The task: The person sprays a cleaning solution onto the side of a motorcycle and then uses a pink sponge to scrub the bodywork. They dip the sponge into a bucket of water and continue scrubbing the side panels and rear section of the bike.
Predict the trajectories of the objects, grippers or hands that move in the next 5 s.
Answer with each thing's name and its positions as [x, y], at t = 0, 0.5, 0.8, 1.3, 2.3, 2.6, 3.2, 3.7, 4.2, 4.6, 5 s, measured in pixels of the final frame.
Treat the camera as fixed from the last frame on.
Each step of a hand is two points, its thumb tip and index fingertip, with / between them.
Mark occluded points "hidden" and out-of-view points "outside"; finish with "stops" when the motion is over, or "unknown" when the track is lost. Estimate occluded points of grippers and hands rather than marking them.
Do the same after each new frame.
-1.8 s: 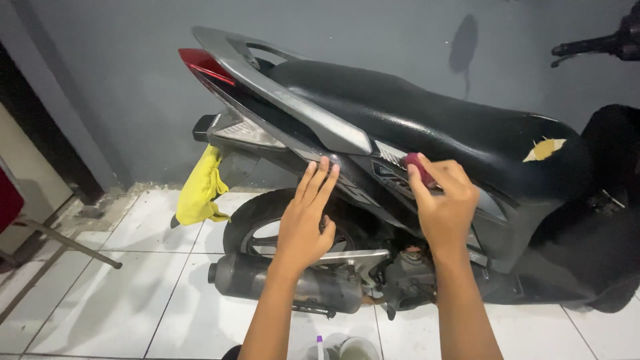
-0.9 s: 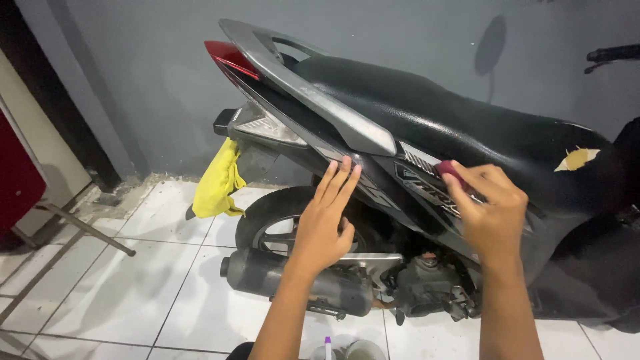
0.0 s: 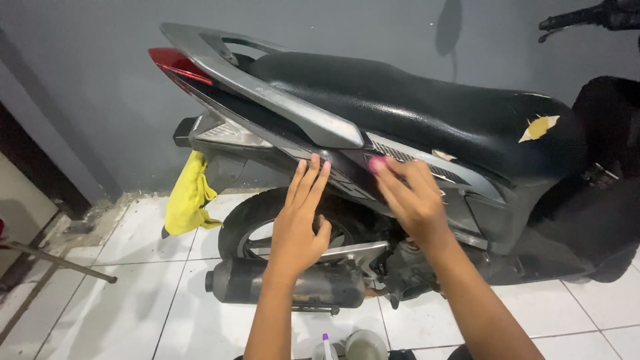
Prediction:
pink sponge: [377, 164] [357, 161] [344, 165] [367, 180] [391, 202] [346, 165] [378, 193] [426, 200] [458, 191] [459, 199] [465, 215]
left hand: [321, 221]/[331, 164] [321, 221]/[330, 165] [321, 223]/[328, 165] [320, 222]/[328, 168] [321, 223]/[329, 169] [321, 221]/[329, 167] [319, 213]/[313, 160] [321, 214]/[342, 166] stops
right hand: [380, 176]/[375, 166] [358, 168]/[352, 158] [350, 173]/[350, 167] [368, 190]/[371, 185] [390, 208]/[392, 207] [348, 174]/[348, 167] [383, 202]/[381, 197] [422, 206]/[428, 205] [457, 192]/[459, 204] [456, 202]/[461, 213] [460, 215]/[466, 225]

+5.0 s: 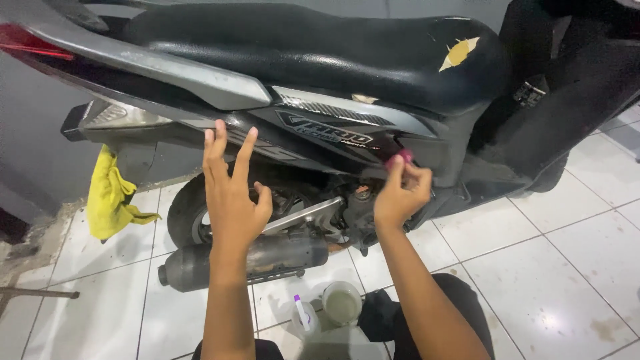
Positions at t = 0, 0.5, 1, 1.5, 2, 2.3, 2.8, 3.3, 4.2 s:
pink sponge: [401, 159] [399, 149] [405, 156] [425, 144] [416, 144] [410, 141] [400, 139] [411, 163] [401, 160]
right hand: [396, 160]/[403, 169] [399, 150]/[405, 162] [403, 155]/[408, 159] [425, 145]/[425, 154] [417, 145]/[414, 155] [409, 142]/[406, 154] [396, 146]/[404, 139] [413, 163]/[412, 163] [400, 160]/[400, 161]

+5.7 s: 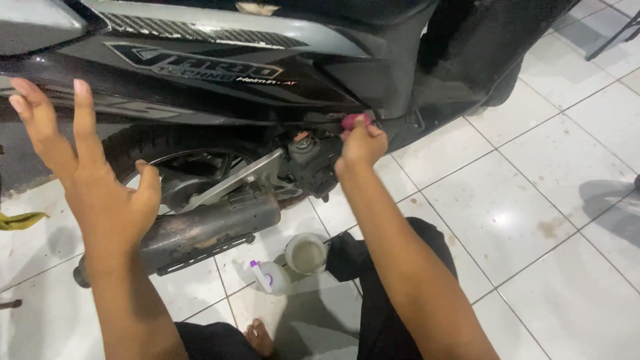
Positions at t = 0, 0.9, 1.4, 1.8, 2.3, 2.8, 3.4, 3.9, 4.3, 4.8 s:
pink sponge: [355, 121] [367, 120] [369, 121] [363, 116] [368, 114] [343, 112] [363, 120] [326, 118] [347, 118] [305, 113]
right hand: [364, 118]/[363, 126] [372, 120]/[373, 115] [374, 125]/[371, 116] [372, 111]/[363, 115] [377, 108]/[380, 117] [351, 107]/[352, 118] [370, 121]/[364, 121] [327, 120]/[331, 121] [347, 118]/[353, 118] [303, 119]/[309, 119]

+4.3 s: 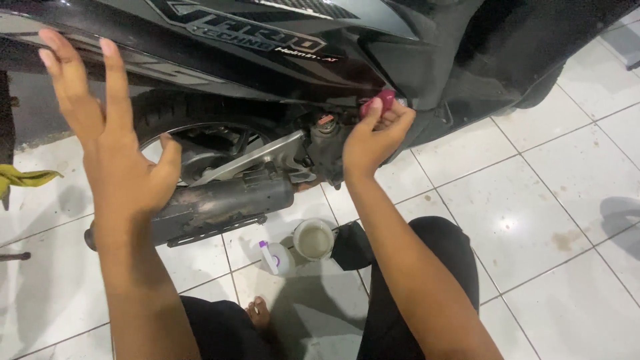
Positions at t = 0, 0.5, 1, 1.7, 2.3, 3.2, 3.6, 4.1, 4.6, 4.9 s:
pink sponge: [380, 102] [339, 91] [301, 103] [296, 110] [302, 108] [300, 109] [335, 109] [327, 113] [336, 93] [348, 90]
right hand: [381, 102]/[386, 103] [337, 97]/[342, 98] [308, 98]/[305, 101] [305, 99]/[305, 121] [314, 100]/[313, 124] [316, 104]/[310, 108] [347, 104]/[344, 114] [344, 106]/[336, 110] [348, 97]/[344, 86] [361, 89]/[358, 102]

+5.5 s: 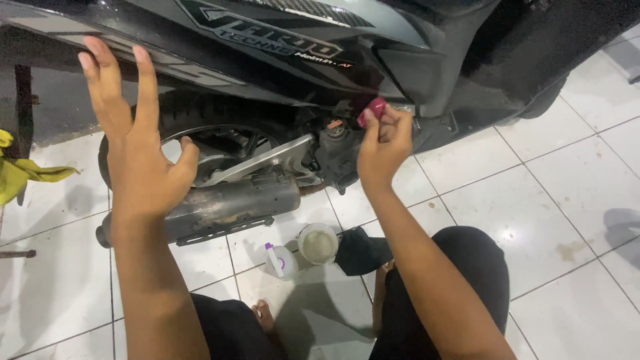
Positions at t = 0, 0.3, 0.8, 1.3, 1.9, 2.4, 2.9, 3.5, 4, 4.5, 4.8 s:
pink sponge: [372, 111] [370, 111] [318, 110] [309, 108] [273, 109] [256, 88] [288, 83] [295, 95] [243, 71] [192, 59] [174, 47]
left hand: [178, 141]/[138, 50] [179, 143]/[137, 51] [175, 141]/[140, 53] [124, 128]/[74, 56] [127, 140]/[70, 61] [124, 141]/[72, 58] [139, 145]/[85, 53] [160, 147]/[103, 59] [163, 139]/[103, 58] [161, 142]/[101, 57] [157, 143]/[99, 58]
right hand: [370, 112]/[380, 110] [370, 110]/[380, 113] [336, 112]/[325, 113] [319, 104]/[320, 120] [280, 98]/[276, 109] [262, 81]/[262, 86] [299, 85]/[291, 80] [311, 97]/[297, 92] [261, 79]/[248, 70] [208, 69]/[200, 52] [177, 51]/[180, 38]

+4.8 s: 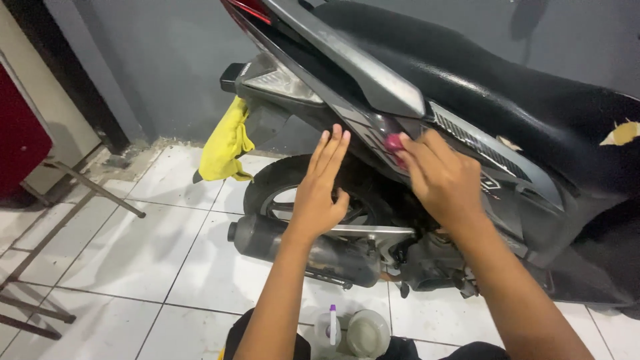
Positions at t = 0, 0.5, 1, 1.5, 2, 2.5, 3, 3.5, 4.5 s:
pink sponge: [396, 146] [400, 144] [444, 204] [399, 144] [384, 133] [449, 207] [381, 130] [356, 114] [340, 80]
right hand: [399, 149]/[402, 142] [405, 148]/[404, 138] [451, 212]/[449, 202] [408, 150]/[408, 140] [390, 137]/[391, 128] [461, 211]/[455, 206] [388, 135]/[390, 126] [360, 115]/[362, 108] [347, 75]/[357, 89]

